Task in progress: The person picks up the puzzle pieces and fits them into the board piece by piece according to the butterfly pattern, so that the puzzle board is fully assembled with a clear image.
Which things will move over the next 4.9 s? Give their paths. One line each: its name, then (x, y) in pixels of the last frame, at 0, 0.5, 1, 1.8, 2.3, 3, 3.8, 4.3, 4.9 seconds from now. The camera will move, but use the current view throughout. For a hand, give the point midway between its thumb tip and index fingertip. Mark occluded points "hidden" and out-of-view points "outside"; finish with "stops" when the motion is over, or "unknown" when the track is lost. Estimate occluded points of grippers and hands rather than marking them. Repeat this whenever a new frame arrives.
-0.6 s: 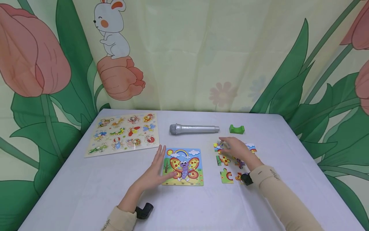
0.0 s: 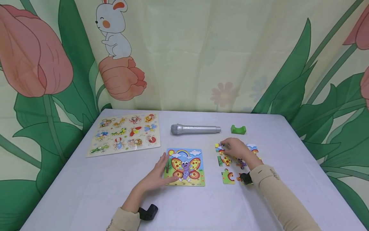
puzzle piece with yellow sun: (220, 148) (220, 148) (218, 147) (202, 150) (188, 153) (178, 154) (174, 154) stops
right hand: (224, 148) (224, 147) (223, 147) (206, 151) (192, 155) (181, 157) (176, 156) (177, 155) (187, 149)

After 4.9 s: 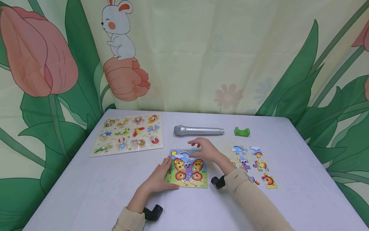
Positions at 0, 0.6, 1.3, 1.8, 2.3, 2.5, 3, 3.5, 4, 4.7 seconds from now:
puzzle piece with rainbow: (239, 150) (239, 150) (239, 150) (239, 150) (239, 150) (239, 150) (239, 150) (235, 149) (223, 151) (201, 155)
right hand: (190, 150) (216, 146) (242, 146) (245, 149) (244, 151) (244, 150) (245, 150) (240, 150) (228, 152) (204, 156)

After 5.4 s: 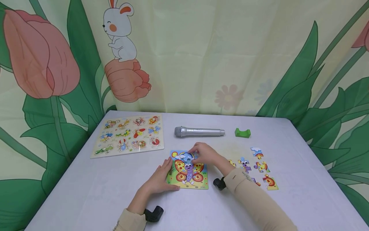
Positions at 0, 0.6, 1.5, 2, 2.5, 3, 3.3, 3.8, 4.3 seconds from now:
right hand: (191, 159) (189, 160) (190, 161) (189, 160) (194, 153) (216, 147) (231, 145) (251, 146) (259, 151)

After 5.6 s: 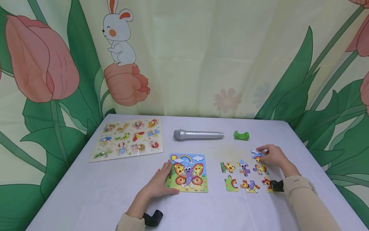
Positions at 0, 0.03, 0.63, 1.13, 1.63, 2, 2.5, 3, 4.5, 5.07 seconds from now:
puzzle piece with cloud and wing tip: (257, 155) (257, 155) (247, 154) (231, 154) (215, 156) (207, 158) (199, 161) stops
right hand: (261, 156) (261, 156) (250, 155) (235, 154) (218, 157) (209, 158) (201, 162) (200, 164) (201, 161) (218, 159)

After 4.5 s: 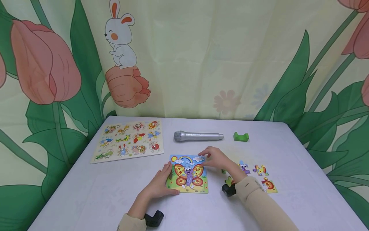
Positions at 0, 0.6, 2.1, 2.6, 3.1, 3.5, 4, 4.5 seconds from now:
puzzle piece with tree and wing: (224, 171) (224, 171) (228, 169) (226, 167) (214, 167) (200, 168) (185, 170) (179, 171)
right hand: (202, 161) (218, 160) (230, 169) (229, 168) (217, 168) (202, 170) (188, 173) (181, 173)

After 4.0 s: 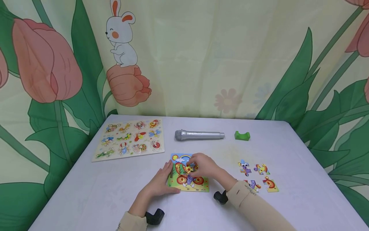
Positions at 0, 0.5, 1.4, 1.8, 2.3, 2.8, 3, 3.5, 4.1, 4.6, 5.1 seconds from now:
right hand: (189, 172) (182, 172) (181, 173) (180, 172) (185, 168) (196, 165) (206, 165) (228, 164) (245, 166) (248, 170) (248, 170)

